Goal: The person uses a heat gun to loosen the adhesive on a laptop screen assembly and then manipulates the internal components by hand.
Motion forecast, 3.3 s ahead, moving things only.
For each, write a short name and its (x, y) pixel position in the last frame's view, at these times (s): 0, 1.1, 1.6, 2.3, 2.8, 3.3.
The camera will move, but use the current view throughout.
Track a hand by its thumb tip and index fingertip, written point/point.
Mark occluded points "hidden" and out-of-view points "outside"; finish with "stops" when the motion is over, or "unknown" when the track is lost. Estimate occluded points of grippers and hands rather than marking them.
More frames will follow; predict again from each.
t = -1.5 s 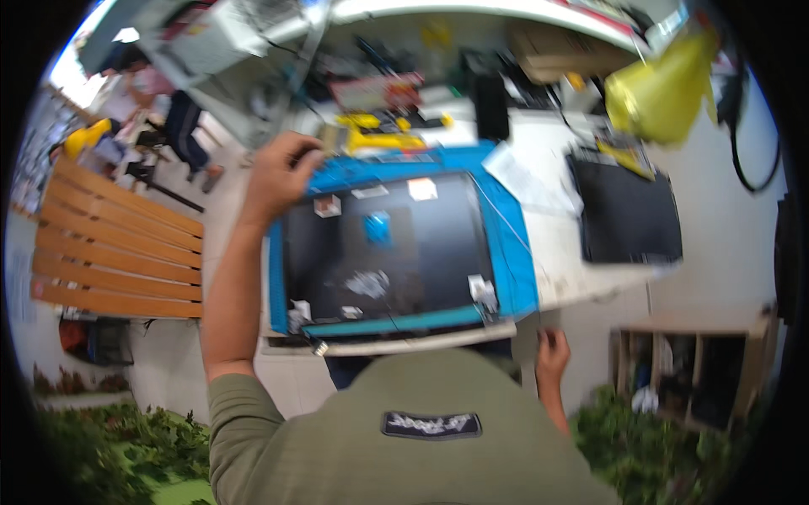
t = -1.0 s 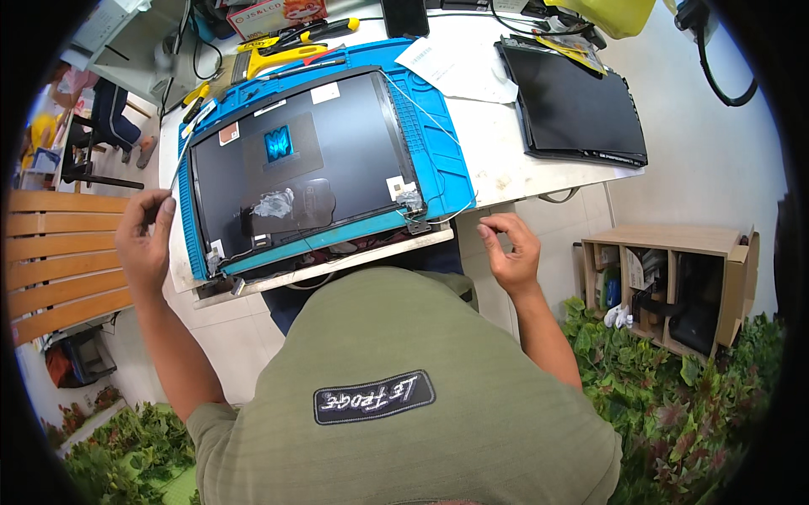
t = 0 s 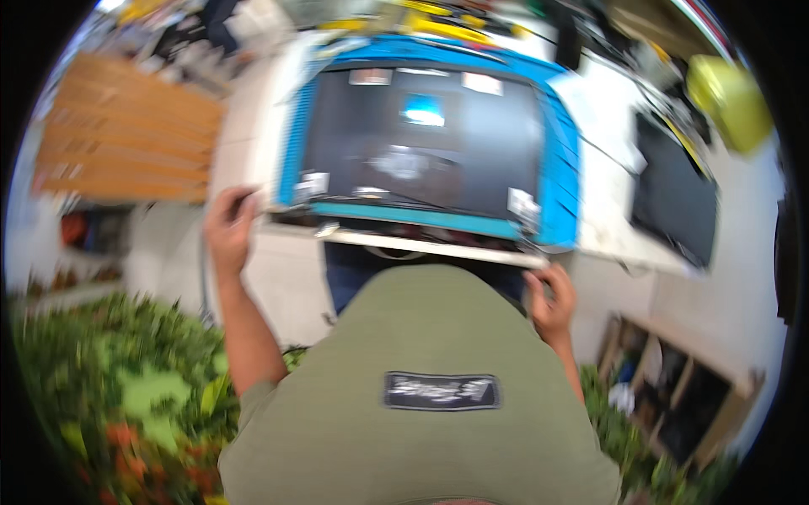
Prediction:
left hand: (245, 203)/(243, 195) (237, 177)/(240, 171) (250, 183)/(253, 170) (491, 247)/(505, 230) stops
right hand: (526, 273)/(532, 277) (536, 270)/(543, 252) (526, 272)/(531, 254) stops

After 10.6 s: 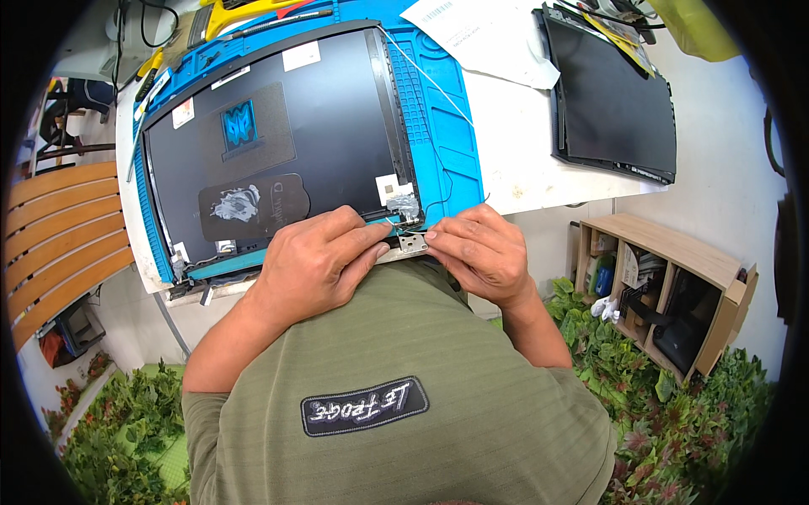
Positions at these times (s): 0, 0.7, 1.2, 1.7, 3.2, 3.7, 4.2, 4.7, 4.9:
black laptop screen assembly with teal trim: (269, 157) (269, 157) (269, 157) (269, 157) (290, 153) (290, 156) (276, 159) stops
right hand: (428, 246)/(432, 236) (427, 247)/(432, 239) (443, 244)/(444, 233) (471, 236)/(462, 221) (504, 229)/(512, 203) (500, 234)/(506, 205) (470, 238)/(470, 205) (431, 255)/(441, 229) (423, 258)/(433, 235)

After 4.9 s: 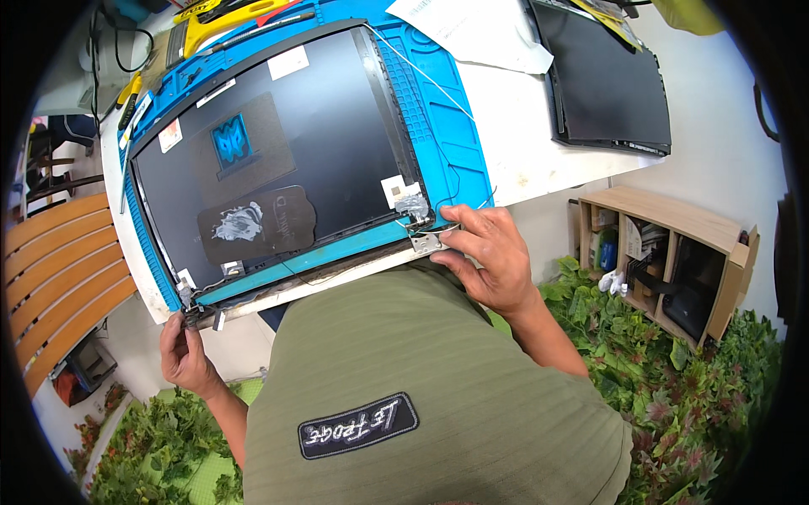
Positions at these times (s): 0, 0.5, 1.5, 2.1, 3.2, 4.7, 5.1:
black laptop screen assembly with teal trim: (267, 172) (264, 173) (262, 178) (262, 176) (258, 179) (251, 183) (248, 178)
left hand: (188, 327)/(176, 318) (187, 329)/(175, 321) (209, 317)/(195, 315) (210, 316)/(196, 314) (206, 316)/(194, 309) (189, 300)/(190, 299) (189, 296)/(190, 294)
right hand: (436, 255)/(445, 232) (447, 246)/(433, 236) (475, 227)/(474, 211) (477, 223)/(476, 207) (478, 225)/(489, 196) (469, 230)/(489, 193) (465, 231)/(489, 189)

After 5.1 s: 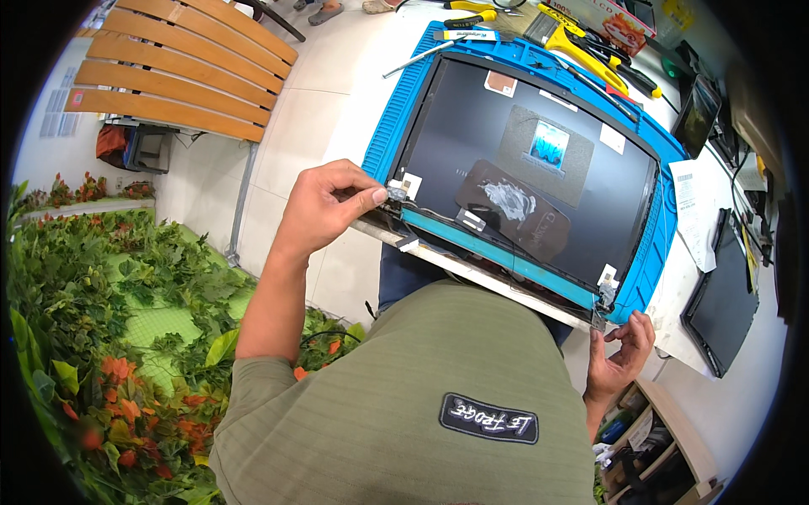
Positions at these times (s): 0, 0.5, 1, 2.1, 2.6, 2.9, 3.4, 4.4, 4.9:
left hand: (381, 195)/(378, 194) (392, 183)/(381, 187) (343, 154)/(353, 162) (391, 240)/(397, 194) (393, 242)/(398, 195) (393, 245)/(396, 193) (372, 210)/(380, 167) (408, 218)/(421, 190) (472, 293)/(476, 278)
right hand: (593, 331)/(633, 317) (602, 337)/(640, 313) (673, 347)/(696, 325) (440, 233)/(440, 196) (427, 231)/(427, 201) (424, 233)/(424, 199) (433, 232)/(434, 198) (597, 350)/(608, 352) (614, 342)/(622, 347)

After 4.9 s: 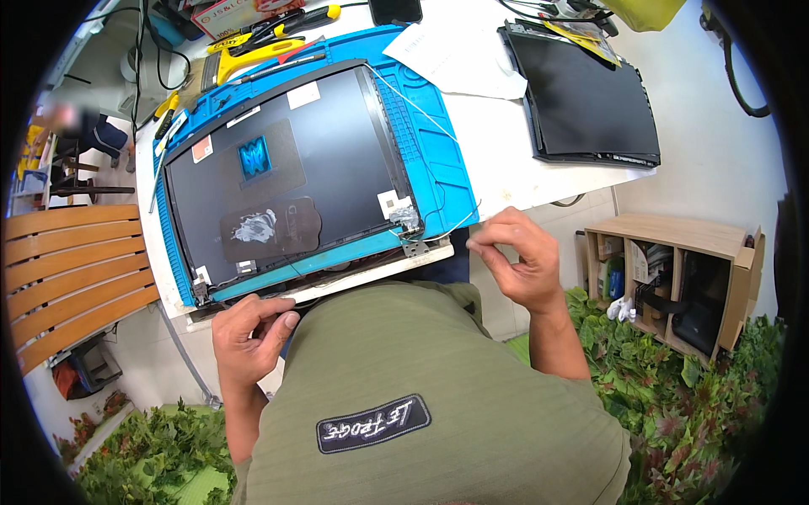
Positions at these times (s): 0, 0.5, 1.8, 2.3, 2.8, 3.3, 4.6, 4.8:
left hand: (296, 314)/(287, 302) (165, 286)/(155, 270) (161, 261)/(158, 250) stops
right hand: (473, 245)/(480, 244) (458, 204)/(443, 188) (443, 218)/(409, 209) (440, 220)/(409, 210) (440, 214)/(411, 204) (447, 211)/(419, 202) (459, 226)/(422, 220) (459, 224)/(422, 218)

